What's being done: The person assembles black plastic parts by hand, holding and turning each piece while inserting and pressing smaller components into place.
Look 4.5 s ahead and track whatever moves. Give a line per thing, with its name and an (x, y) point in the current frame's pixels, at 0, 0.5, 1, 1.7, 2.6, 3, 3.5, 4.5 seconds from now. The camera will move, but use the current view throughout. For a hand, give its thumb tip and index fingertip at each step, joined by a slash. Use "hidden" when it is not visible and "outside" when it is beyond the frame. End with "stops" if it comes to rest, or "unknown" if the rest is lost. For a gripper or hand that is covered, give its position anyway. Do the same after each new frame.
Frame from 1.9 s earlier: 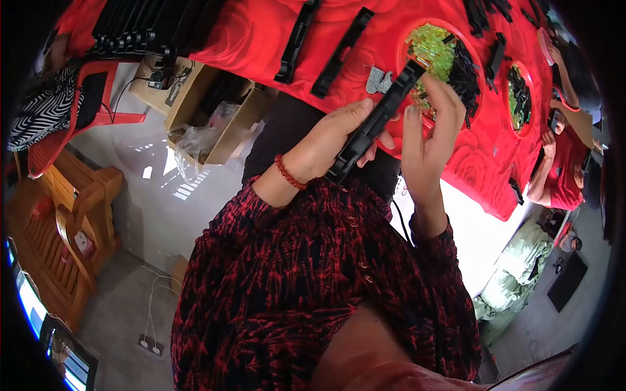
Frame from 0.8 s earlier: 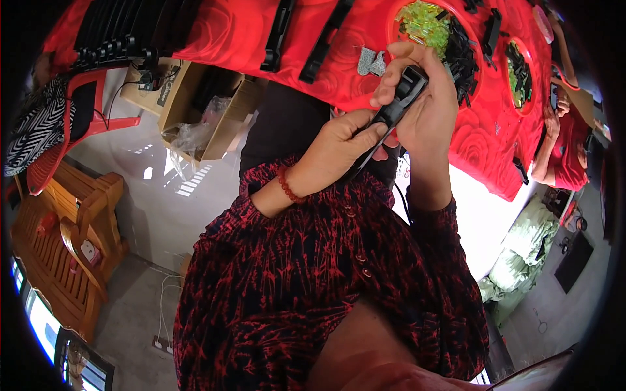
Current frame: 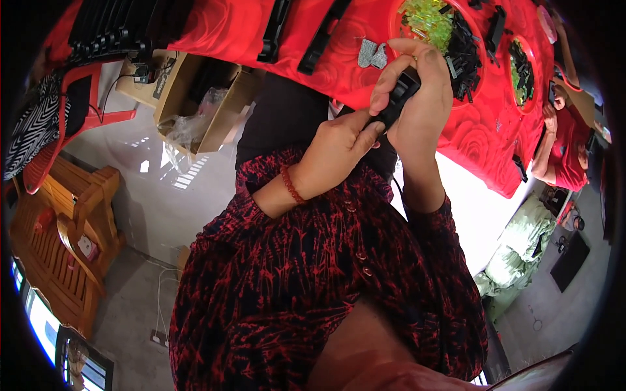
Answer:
long black plastic part: (384, 119) (383, 126) (383, 123) (365, 124) (357, 85) (354, 71) (367, 106) (364, 91)
left hand: (381, 125)/(374, 130) (378, 133)/(374, 130) (362, 102)/(389, 111) (353, 87)/(380, 109) (267, 53)/(342, 59) (247, 52)/(330, 42) (321, 81)/(359, 100) (357, 99)/(364, 104)
right hand: (434, 50)/(392, 46) (437, 64)/(399, 59) (435, 48)/(401, 43) (431, 57)/(404, 56) (453, 67)/(439, 54) (446, 89)/(437, 75) (451, 77)/(438, 65) (363, 107)/(399, 47)

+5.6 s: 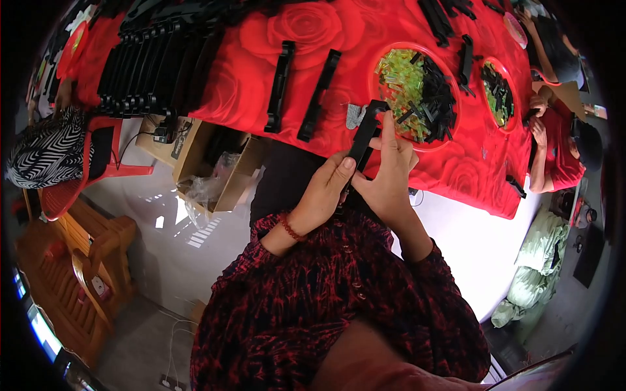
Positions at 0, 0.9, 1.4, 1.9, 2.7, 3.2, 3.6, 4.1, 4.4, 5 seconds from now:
long black plastic part: (359, 150) (360, 155) (360, 155) (359, 155) (358, 156) (361, 150) (360, 140) (349, 136) (365, 148) (372, 151)
left hand: (351, 160)/(358, 161) (346, 163)/(356, 164) (345, 162)/(355, 161) (345, 162)/(353, 164) (346, 163)/(354, 165) (358, 169)/(356, 156) (356, 163)/(351, 147) (339, 148)/(351, 146) (347, 159)/(363, 151) (362, 163)/(364, 170)
right hand: (353, 169)/(392, 114) (354, 175)/(390, 120) (354, 175)/(389, 121) (353, 176)/(388, 120) (354, 175)/(387, 121) (356, 170)/(383, 115) (354, 164)/(379, 109) (397, 144)/(407, 108) (405, 120)/(406, 97) (400, 122)/(394, 102)

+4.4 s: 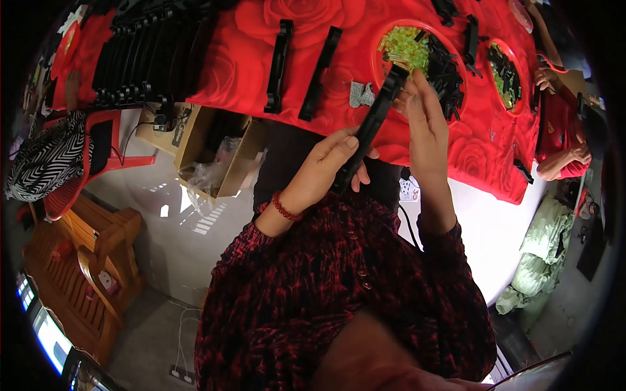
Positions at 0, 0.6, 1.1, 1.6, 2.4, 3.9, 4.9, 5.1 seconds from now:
long black plastic part: (371, 127) (378, 130) (376, 136) (375, 137) (375, 144) (354, 118) (367, 130) (357, 133)
left hand: (352, 138)/(369, 130) (368, 142)/(370, 150) (368, 147)/(371, 153) (368, 149)/(372, 152) (349, 131)/(375, 143) (354, 133)/(355, 142) (358, 139)/(342, 123) (345, 142)/(331, 127)
right hand: (412, 98)/(413, 74) (407, 99)/(401, 79) (401, 107)/(396, 88) (395, 109)/(389, 91) (402, 100)/(396, 86) (354, 132)/(392, 73) (360, 140)/(399, 89) (348, 143)/(381, 89)

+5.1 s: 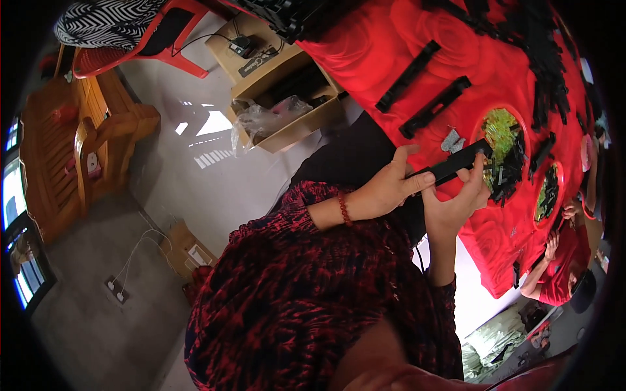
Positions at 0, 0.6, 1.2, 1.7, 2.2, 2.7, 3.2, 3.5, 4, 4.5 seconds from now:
long black plastic part: (439, 173) (420, 171) (339, 156) (390, 146) (448, 158) (464, 163) (458, 166) (436, 157) (267, 113) (284, 91)
left hand: (432, 176)/(414, 152) (407, 173)/(399, 156) (338, 183)/(335, 160) (374, 177)/(374, 153) (435, 181)/(426, 156) (452, 185)/(443, 166) (448, 185)/(440, 169) (425, 192)/(417, 159) (275, 140)/(270, 133) (286, 102)/(276, 91)
right hand: (427, 176)/(480, 155) (407, 176)/(458, 148) (364, 170)/(373, 126) (387, 165)/(427, 117) (436, 171)/(495, 150) (448, 176)/(508, 163) (445, 178)/(501, 163) (440, 178)/(476, 143) (461, 180)/(466, 159) (454, 189)/(458, 174)

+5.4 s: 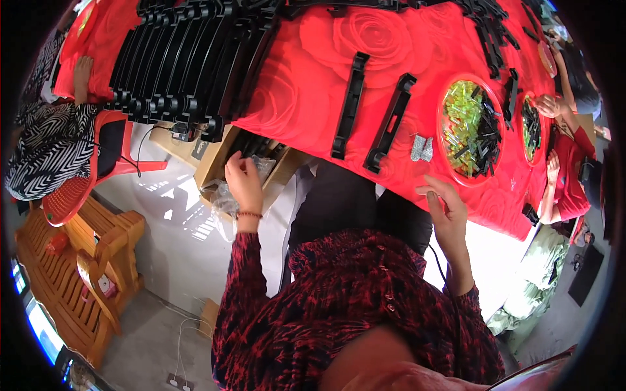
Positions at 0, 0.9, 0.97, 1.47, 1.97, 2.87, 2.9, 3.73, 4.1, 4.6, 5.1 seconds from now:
long black plastic part: (349, 106) (394, 159) (412, 190) (424, 257) (419, 254) (419, 256) (419, 257) (417, 249) (410, 249) (403, 252) (400, 249)
left hand: (252, 160)/(240, 155) (376, 188)/(362, 165) (388, 213)/(382, 190) (410, 267)/(414, 246) (406, 249)/(420, 244) (405, 256)/(413, 237) (404, 257)/(413, 238) (401, 244)/(394, 231) (400, 245)/(397, 237) (390, 248)/(395, 238) (384, 248)/(390, 239)
right hand: (430, 195)/(426, 178) (440, 221)/(449, 200) (444, 221)/(458, 195) (461, 231)/(457, 209) (464, 244)/(468, 222) (422, 257)/(428, 257) (421, 259)/(427, 259) (415, 261)/(417, 258) (413, 252)/(415, 246) (408, 255)/(409, 249) (404, 255)/(401, 249)

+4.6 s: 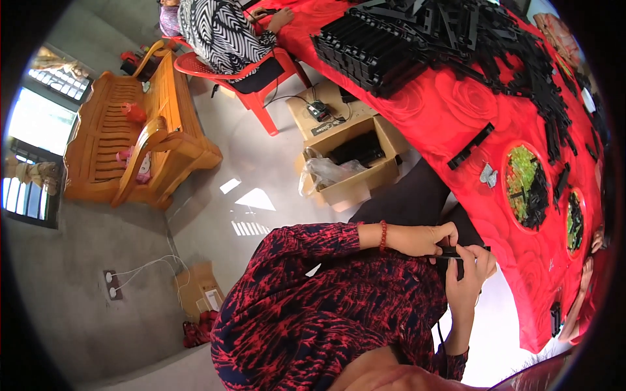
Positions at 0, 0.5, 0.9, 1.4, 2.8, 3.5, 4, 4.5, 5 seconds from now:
long black plastic part: (454, 253) (450, 256) (448, 256) (449, 253) (462, 250) (460, 240) (471, 229) (466, 233) (467, 232)
left hand: (441, 252)/(449, 244) (434, 255)/(443, 249) (435, 260)/(445, 251) (439, 253)/(447, 248) (451, 249)/(458, 237) (461, 244)/(459, 245) (461, 227)/(465, 230) (460, 225)/(466, 237) (461, 222)/(464, 228)
right hand: (455, 262)/(460, 250) (449, 268)/(451, 257) (447, 266)/(448, 259) (450, 262)/(451, 256) (471, 253)/(473, 247) (472, 242)/(474, 238) (475, 252)/(472, 233) (484, 261)/(486, 238) (474, 247)/(496, 228)

